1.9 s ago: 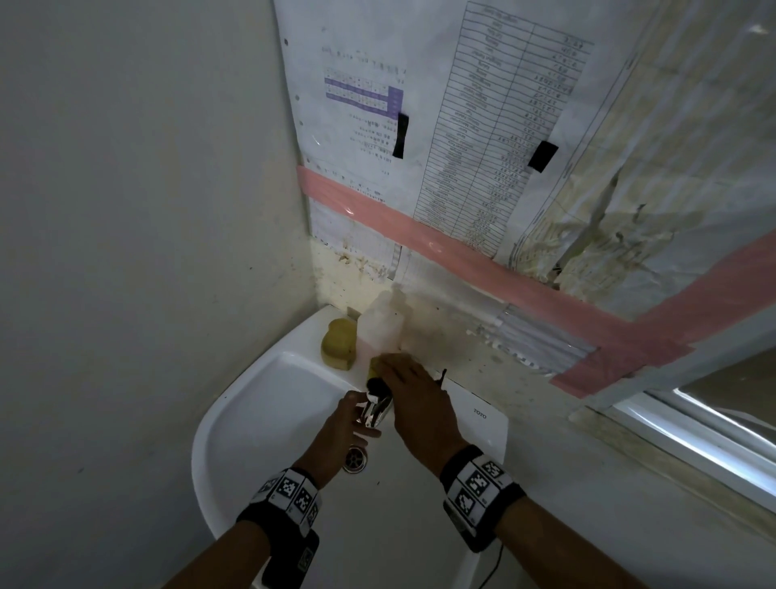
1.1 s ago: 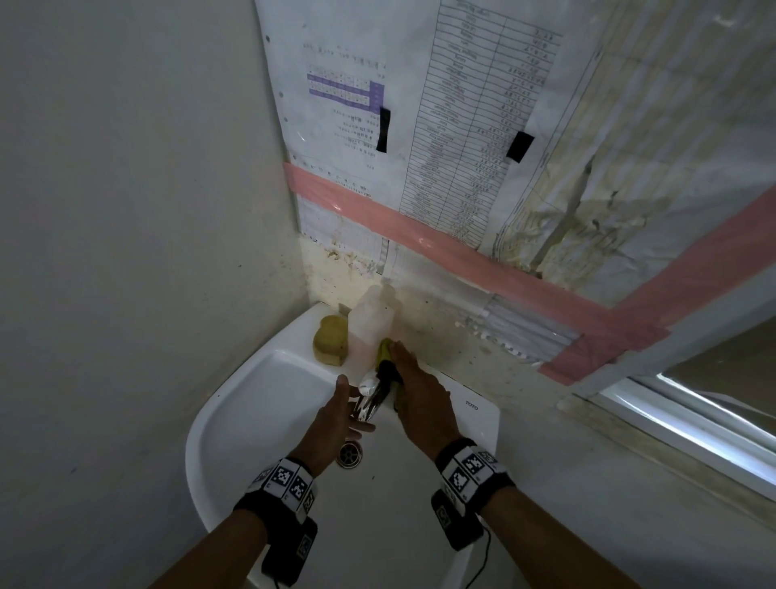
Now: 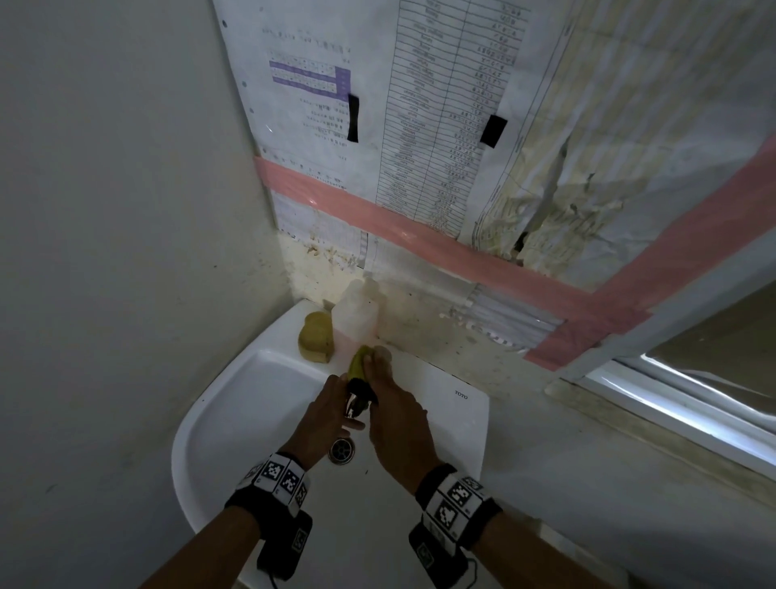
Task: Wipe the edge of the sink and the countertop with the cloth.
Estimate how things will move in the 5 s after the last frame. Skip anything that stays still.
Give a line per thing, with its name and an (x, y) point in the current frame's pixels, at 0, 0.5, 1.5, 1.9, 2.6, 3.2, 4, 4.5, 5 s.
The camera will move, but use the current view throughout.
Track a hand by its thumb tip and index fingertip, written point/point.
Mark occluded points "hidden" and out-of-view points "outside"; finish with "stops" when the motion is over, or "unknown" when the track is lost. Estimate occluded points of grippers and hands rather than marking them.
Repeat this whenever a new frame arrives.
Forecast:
yellow cloth with black trim: (359, 376) (383, 398) (364, 422) (364, 416) (383, 428) (353, 420) (388, 393) (385, 396) (379, 397)
left hand: (344, 371)/(360, 385) (348, 374)/(359, 377) (344, 371)/(360, 387) (346, 373)/(361, 383) (346, 372)/(360, 386) (346, 375)/(358, 382) (345, 375)/(348, 372) (351, 373)/(350, 373) (350, 376)/(354, 372)
right hand: (379, 407)/(372, 357) (398, 364)/(386, 375) (370, 380)/(367, 423) (374, 371)/(365, 410) (386, 382)/(375, 415) (368, 424)/(349, 393) (362, 417)/(352, 401) (363, 421)/(342, 403) (376, 414)/(354, 390)

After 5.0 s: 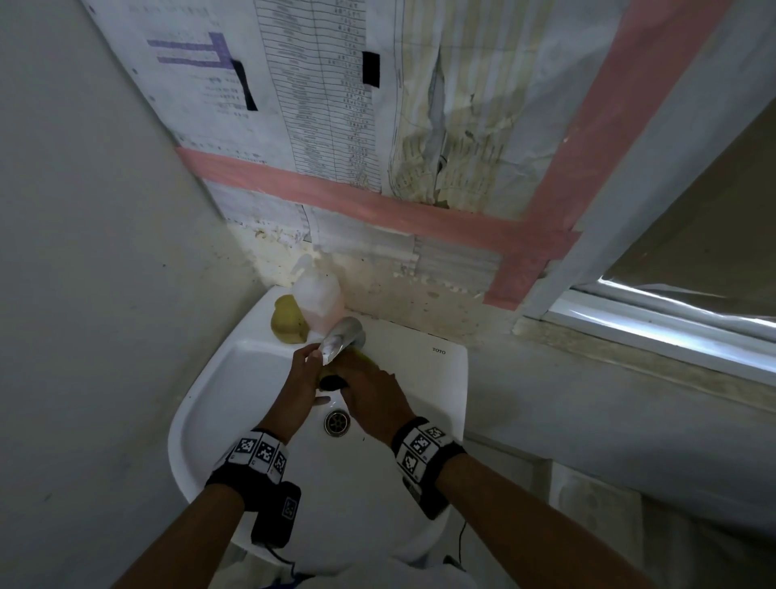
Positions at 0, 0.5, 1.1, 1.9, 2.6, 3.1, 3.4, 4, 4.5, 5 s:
yellow cloth with black trim: (349, 364) (331, 378) (349, 372) (364, 359) (325, 391) (348, 374) (344, 384) (347, 376) (339, 388) (324, 396)
right hand: (349, 381)/(324, 362) (346, 384)/(321, 362) (337, 394)/(313, 380) (321, 403)/(317, 391) (346, 383)/(346, 345) (357, 351)/(346, 351) (353, 363)/(341, 358) (355, 360)/(344, 353) (352, 375)/(337, 364) (352, 412)/(329, 368)

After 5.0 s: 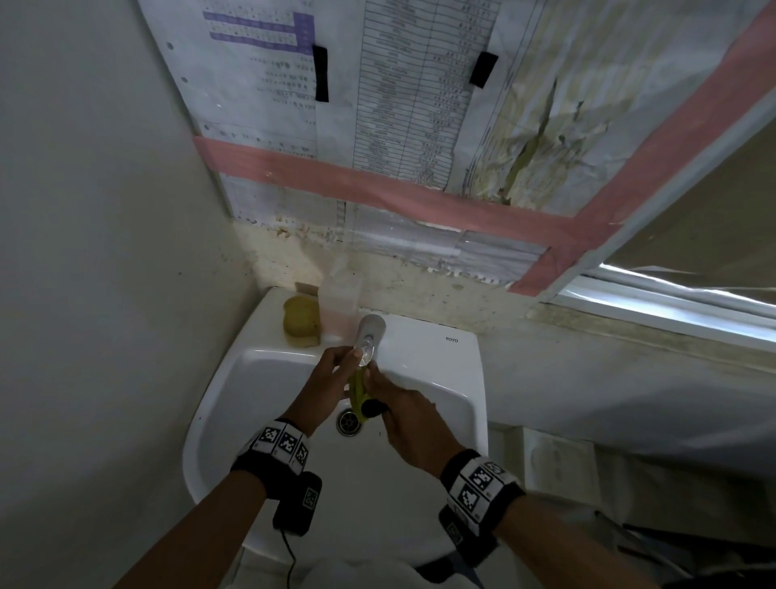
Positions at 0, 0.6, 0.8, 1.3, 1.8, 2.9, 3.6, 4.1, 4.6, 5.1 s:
yellow cloth with black trim: (363, 396) (378, 334) (371, 359) (445, 380) (418, 436) (350, 428) (340, 447) (350, 447) (366, 486) (366, 575)
left hand: (357, 349)/(359, 352) (345, 390)/(348, 391) (345, 400)/(346, 401) (336, 431)/(335, 431) (316, 482)/(319, 481) (316, 489)/(320, 487) (331, 437)/(325, 448) (337, 441)/(337, 457) (345, 474)/(338, 480) (339, 587)/(322, 577)
right hand: (393, 408)/(365, 368) (401, 351)/(382, 318) (378, 391)/(343, 365) (445, 449)/(432, 441) (402, 459)/(398, 452) (353, 432)/(347, 430) (333, 413)/(326, 416) (353, 434)/(343, 420) (372, 459)/(371, 459) (382, 546)/(380, 543)

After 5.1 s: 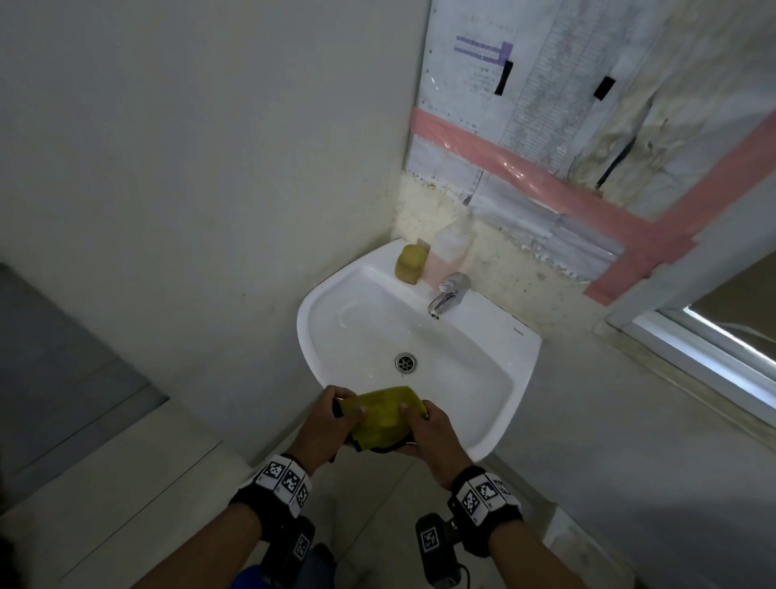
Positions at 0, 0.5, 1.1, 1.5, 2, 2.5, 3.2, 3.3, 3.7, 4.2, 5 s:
yellow cloth with black trim: (382, 418) (318, 446) (286, 454) (287, 462) (288, 455) (283, 453) (279, 450) (278, 450) (267, 442) hidden hidden
left hand: (363, 407)/(355, 399) (300, 435)/(297, 429) (265, 456)/(261, 447) (260, 476)/(262, 467) (272, 462)/(272, 456) (285, 459)/(285, 458) (277, 464)/(271, 452) (275, 462)/(268, 452) (266, 446)/(267, 441) (286, 424)/(293, 414) (317, 396)/(327, 389)
right hand: (401, 405)/(399, 409) (336, 441)/(334, 442) (308, 440)/(306, 443) (307, 456)/(305, 458) (301, 453)/(301, 454) (290, 450)/(292, 456) (292, 445)/(291, 437) (291, 445)/(290, 438) (281, 449)/(279, 440) (301, 432)/(293, 427) (383, 389)/(370, 381)

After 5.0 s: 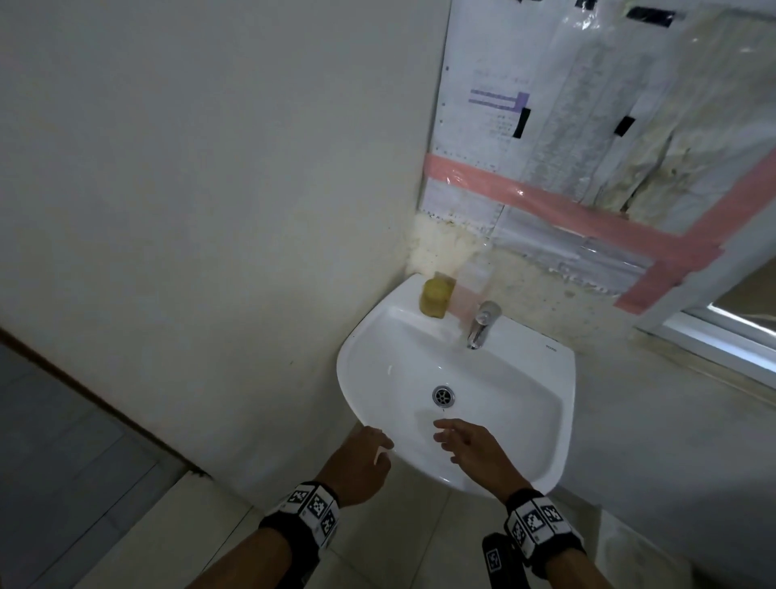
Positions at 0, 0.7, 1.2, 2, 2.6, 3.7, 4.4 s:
translucent pump bottle of pink soap: (469, 289) (469, 289) (469, 289) (469, 289) (469, 289) (413, 343) (371, 361)
left hand: (384, 455)/(389, 444) (371, 455)/(379, 453) (371, 445)/(385, 438) (409, 406)/(416, 414) (407, 352)/(422, 347) (436, 343)/(416, 307) (393, 355)/(372, 322)
right hand: (448, 435)/(433, 429) (446, 438)/(434, 433) (451, 442)/(440, 441) (477, 429)/(464, 432) (497, 314)/(489, 317) (420, 322)/(417, 298) (421, 303)/(442, 288)

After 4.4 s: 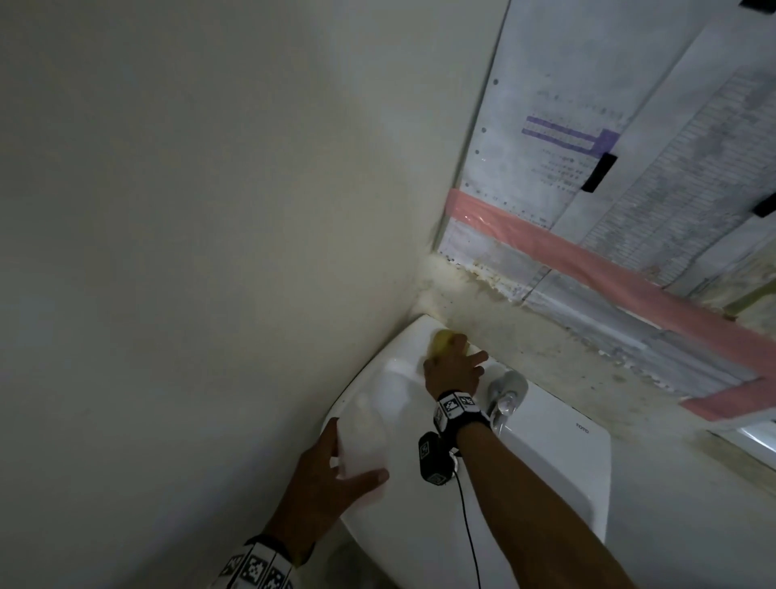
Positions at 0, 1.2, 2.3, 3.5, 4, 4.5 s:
yellow sponge: (441, 346) (381, 501) (317, 563) (327, 522) (313, 516) (314, 519)
translucent pump bottle of pink soap: (361, 444) (340, 536) outside (314, 553) (317, 552) (320, 554)
left hand: (387, 480)/(363, 421) (386, 577)/(339, 530) outside/(281, 588) (323, 565)/(307, 552) stops
right hand: (428, 363)/(455, 345) (382, 539)/(389, 494) (320, 580)/(323, 548) (332, 534)/(334, 516) (321, 525)/(321, 516) (323, 528)/(326, 516)

